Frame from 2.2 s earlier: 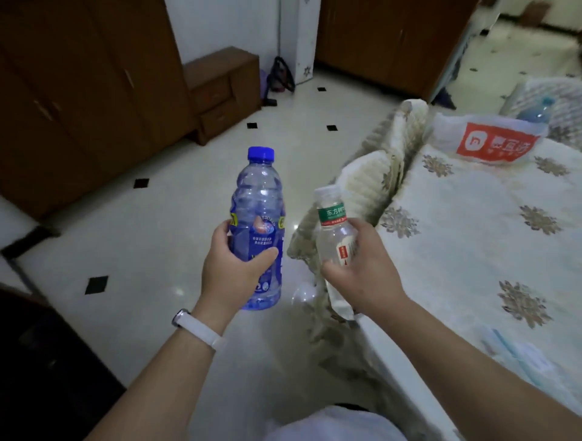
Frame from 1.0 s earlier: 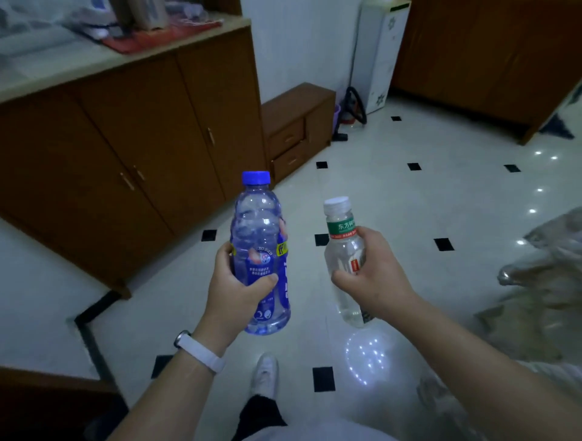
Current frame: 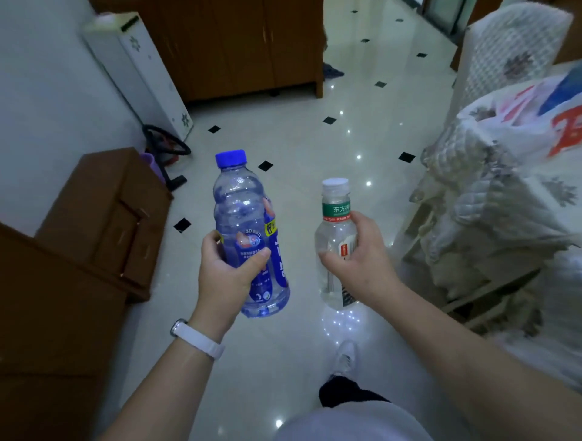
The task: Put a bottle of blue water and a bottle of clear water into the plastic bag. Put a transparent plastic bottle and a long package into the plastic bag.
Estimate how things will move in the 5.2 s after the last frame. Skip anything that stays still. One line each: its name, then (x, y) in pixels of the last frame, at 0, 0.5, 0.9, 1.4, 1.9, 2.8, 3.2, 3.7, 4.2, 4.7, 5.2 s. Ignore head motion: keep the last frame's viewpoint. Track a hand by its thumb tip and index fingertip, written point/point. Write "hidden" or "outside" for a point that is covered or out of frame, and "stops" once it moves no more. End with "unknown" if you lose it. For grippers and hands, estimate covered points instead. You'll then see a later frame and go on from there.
blue bottle with dark blue cap: (249, 235) (346, 95) (347, 63) (382, 36) (456, 36) outside outside (574, 77) (573, 78) stops
clear bottle with green neck label: (337, 242) (413, 113) (408, 88) (430, 65) (502, 65) (571, 90) (556, 92) (550, 92) (549, 103) stops
left hand: (269, 254)/(239, 231) (350, 126)/(327, 109) (352, 90)/(340, 75) (383, 60)/(380, 49) (449, 61)/(449, 47) (557, 84)/outside (552, 92)/outside (542, 96)/(578, 90) (538, 95)/(554, 95) (514, 81)/(526, 90) (461, 102)/(481, 108)
right hand: (321, 251)/(338, 214) (399, 112)/(421, 91) (393, 82)/(418, 69) (418, 56)/(449, 48) (494, 61)/(514, 47) (558, 81)/outside (546, 89)/(573, 77) (544, 83)/(573, 83) (543, 91)/(568, 98) (521, 89)/(537, 96) (455, 100)/(460, 123)

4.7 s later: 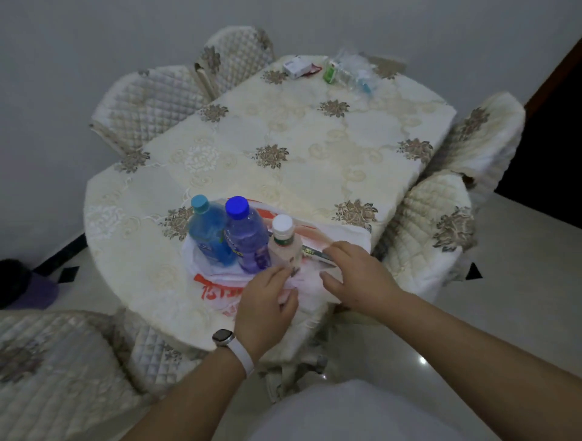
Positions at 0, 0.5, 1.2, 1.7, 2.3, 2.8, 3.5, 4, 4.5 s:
left hand: (293, 290)/(289, 272) (517, 302)/(508, 269) outside outside outside outside outside outside outside
right hand: (322, 271)/(324, 250) (568, 300)/(552, 279) outside outside outside outside outside outside outside

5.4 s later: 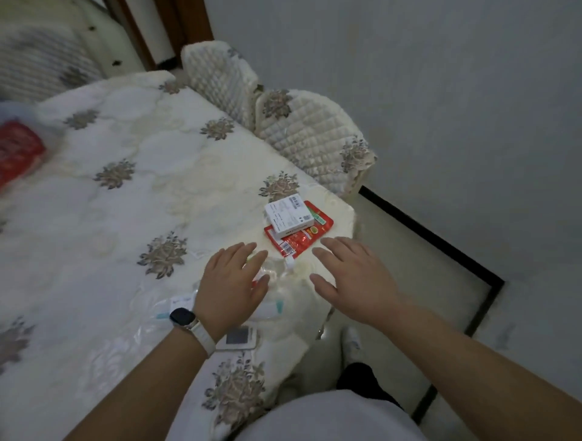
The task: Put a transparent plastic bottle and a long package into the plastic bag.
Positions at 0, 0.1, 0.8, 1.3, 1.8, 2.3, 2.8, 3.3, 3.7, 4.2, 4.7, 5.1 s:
transparent bottle with red and white label: (273, 271) (273, 271) (273, 271) (238, 279) (248, 265) (256, 227) (219, 245) outside outside outside outside outside
long white package in clear wrap: (255, 310) (255, 310) (255, 310) (220, 311) (227, 295) (235, 268) (189, 299) outside hidden hidden hidden hidden
left hand: (263, 276)/(259, 258) (260, 274)/(254, 258) (226, 330)/(209, 334) (217, 308)/(205, 326) (229, 291)/(212, 303) (243, 274)/(238, 284) (200, 311)/(189, 327) outside outside unknown
right hand: (314, 276)/(317, 255) (311, 266)/(310, 247) (259, 285)/(252, 276) (247, 285)/(235, 271) (255, 272)/(247, 251) (268, 229)/(260, 216) (245, 251)/(232, 235) outside outside outside outside outside

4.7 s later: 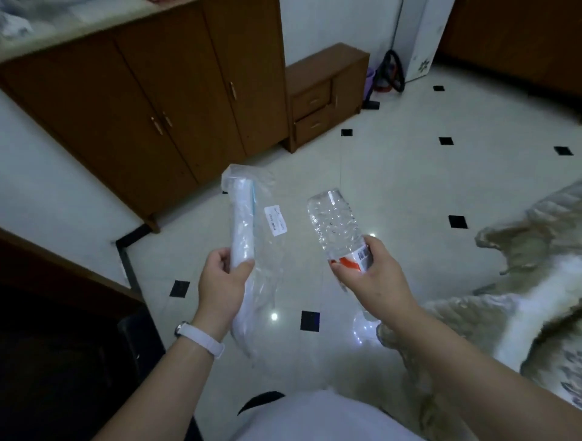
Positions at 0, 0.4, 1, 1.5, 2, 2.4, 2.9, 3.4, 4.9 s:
transparent bottle with red and white label: (344, 241) (321, 170) (370, 122) (478, 75) outside outside outside outside outside
long white package in clear wrap: (244, 255) (247, 174) (324, 117) (410, 66) (507, 84) outside outside outside outside
left hand: (251, 259)/(241, 253) (251, 172)/(245, 170) (325, 116)/(321, 113) (416, 65)/(409, 65) (514, 79)/(511, 76) outside outside outside outside
right hand: (335, 264)/(349, 248) (313, 185)/(324, 176) (359, 134)/(371, 129) (461, 85)/(474, 83) (566, 102)/outside outside outside outside outside

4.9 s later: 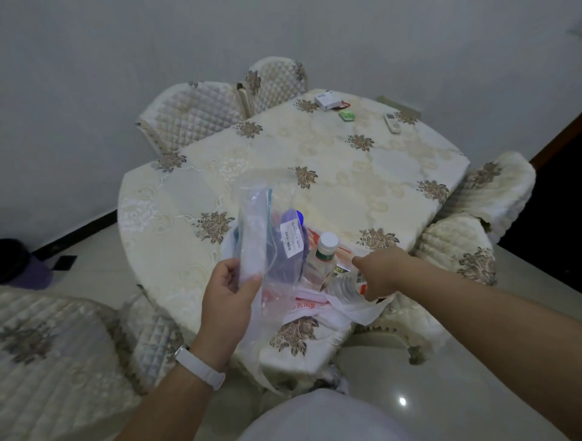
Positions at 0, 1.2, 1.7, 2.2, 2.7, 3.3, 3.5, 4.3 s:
transparent bottle with red and white label: (350, 286) (356, 257) stops
long white package in clear wrap: (255, 259) (304, 128) (333, 157) (348, 232) (328, 247) (319, 244) (319, 244) (303, 238)
white plastic bag with red logo: (309, 282) (306, 277) (304, 277) (303, 273) (315, 262) (308, 256) (301, 269) (302, 270)
left hand: (257, 275)/(249, 265) (317, 139)/(312, 129) (326, 156)/(330, 147) (336, 216)/(346, 212) (316, 221)/(331, 222) (288, 201)/(289, 204) (265, 202)/(265, 206) (270, 216)/(272, 217)
right hand: (366, 291)/(357, 262) (354, 242)/(353, 240) (365, 256)/(367, 258) (389, 225)/(388, 229) (390, 223)/(391, 222) (361, 216)/(364, 214) (335, 215)/(332, 211) (314, 235)/(316, 231)

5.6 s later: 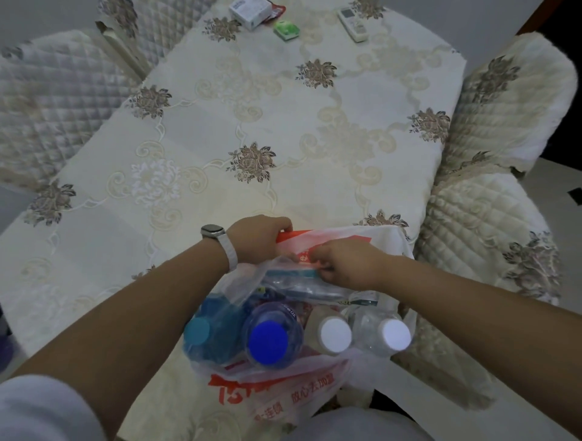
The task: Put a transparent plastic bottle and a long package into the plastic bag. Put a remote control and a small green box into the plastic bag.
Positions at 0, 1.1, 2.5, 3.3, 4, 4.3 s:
long white package in clear wrap: (309, 277) (294, 274) hidden hidden hidden hidden
white plastic bag with red logo: (305, 323) (299, 339) outside hidden hidden hidden
left hand: (301, 255)/(289, 236) (209, 251)/(216, 251) outside outside outside outside
right hand: (319, 266)/(310, 260) (326, 266)/(321, 258) outside outside outside outside

